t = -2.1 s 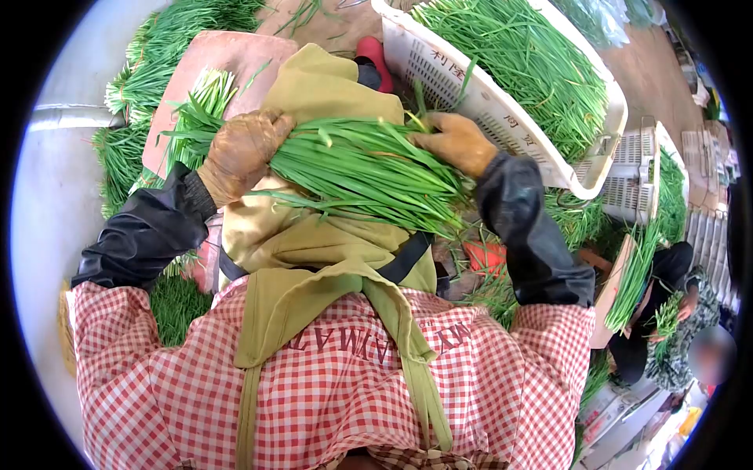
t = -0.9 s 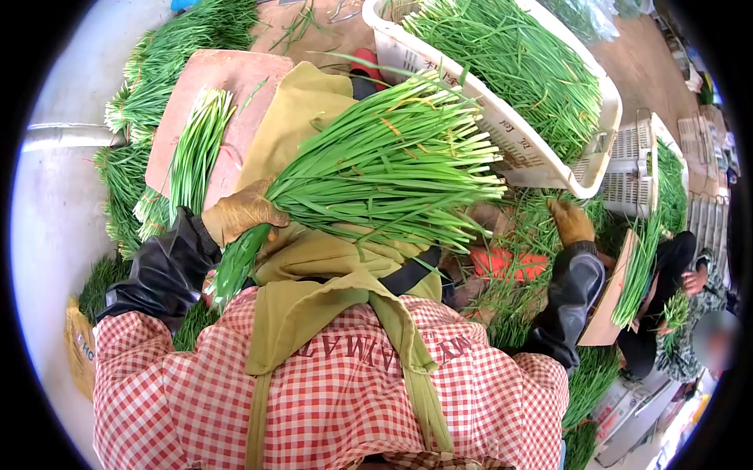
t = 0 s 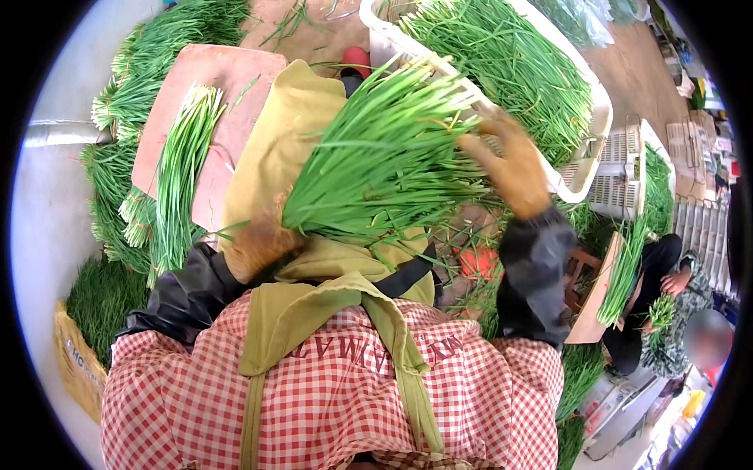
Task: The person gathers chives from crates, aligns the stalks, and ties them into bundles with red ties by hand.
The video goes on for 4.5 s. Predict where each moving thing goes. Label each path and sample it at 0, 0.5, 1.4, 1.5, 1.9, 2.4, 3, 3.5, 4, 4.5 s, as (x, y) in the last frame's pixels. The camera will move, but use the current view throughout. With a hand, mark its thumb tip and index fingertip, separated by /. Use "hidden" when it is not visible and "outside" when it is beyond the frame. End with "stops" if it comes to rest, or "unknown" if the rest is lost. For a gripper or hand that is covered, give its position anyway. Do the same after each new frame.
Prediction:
large loose bunch of green chives: (371, 159) (370, 162) (377, 190) (375, 191) (382, 203) (384, 211) (381, 211) (369, 152) (365, 148) (364, 155)
left hand: (316, 231)/(323, 197) (312, 229)/(313, 198) (303, 247)/(323, 189) (303, 248)/(323, 189) (304, 248)/(328, 198) (308, 256)/(327, 209) (309, 249)/(325, 190) (278, 224)/(303, 216) (296, 228)/(307, 211) (311, 239)/(318, 204)
right hand: (467, 146)/(486, 133) (529, 170)/(536, 166) (448, 158)/(447, 151) (445, 157)/(449, 152) (529, 159)/(539, 157) (521, 159)/(526, 142) (470, 170)/(466, 162) (513, 173)/(508, 200) (485, 120)/(498, 105) (441, 143)/(449, 120)

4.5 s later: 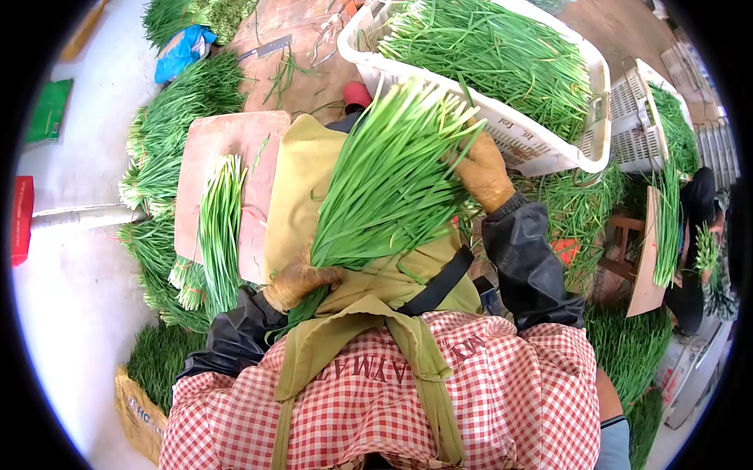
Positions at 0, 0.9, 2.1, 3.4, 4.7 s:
large loose bunch of green chives: (376, 186) (391, 184) (376, 178) (378, 184) (350, 169)
left hand: (346, 274)/(347, 240) (342, 273)/(346, 246) (333, 263)/(330, 273) (334, 266)/(340, 262) (309, 250)/(335, 253)
right hand: (445, 154)/(447, 129) (523, 110)/(505, 103) (436, 130)/(432, 118) (460, 135)/(466, 130) (528, 191)/(534, 183)

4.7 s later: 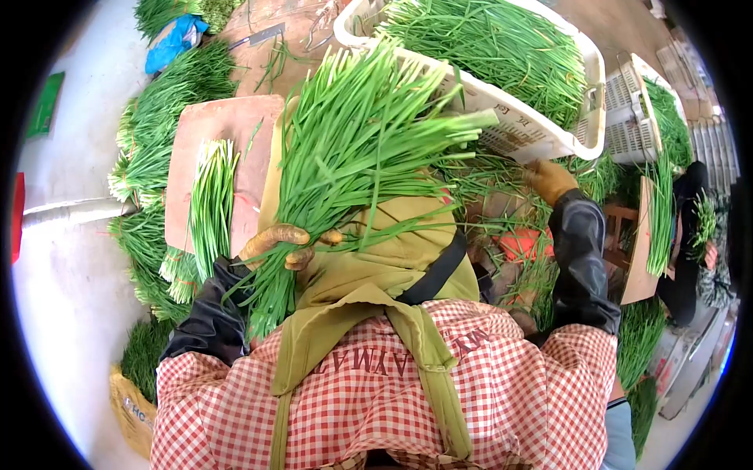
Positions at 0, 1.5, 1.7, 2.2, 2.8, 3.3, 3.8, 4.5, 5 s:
large loose bunch of green chives: (347, 150) (349, 161) (344, 161) (344, 153) (334, 162) (338, 162) (336, 169) (342, 170) (341, 164)
left hand: (305, 234)/(331, 237) (292, 240)/(324, 227) (298, 242)/(333, 240) (302, 229)/(328, 222) (288, 247)/(313, 232) (300, 253)/(318, 242) (316, 253)/(323, 218) (314, 253)/(325, 226) (299, 252)/(319, 228)
right hand: (525, 177)/(530, 169) (512, 140)/(516, 141) (412, 151)/(417, 157) (609, 222)/(597, 245) (488, 153)/(493, 136) (526, 163)/(533, 162) (393, 102)/(410, 103) (441, 77)/(446, 65) (509, 93)/(512, 85)

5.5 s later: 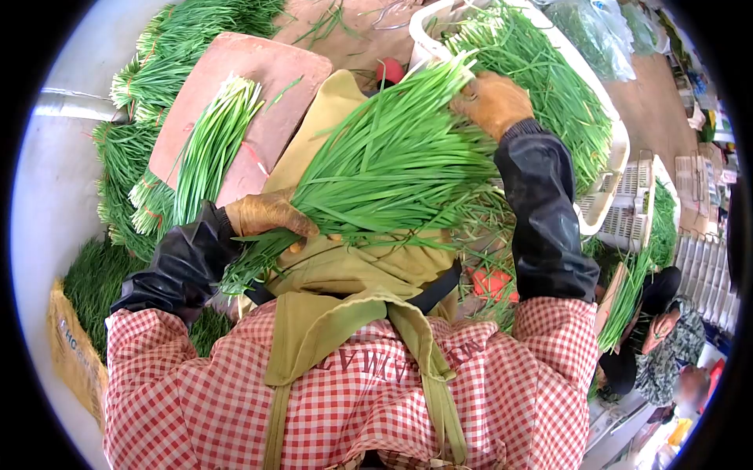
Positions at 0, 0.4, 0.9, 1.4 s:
left hand: (314, 237)/(335, 209) (315, 233)/(334, 217) (309, 224)/(323, 233) (311, 233)/(331, 222)
right hand: (456, 100)/(471, 92) (446, 100)/(454, 93) (504, 145)/(507, 126) (507, 121)/(497, 116)

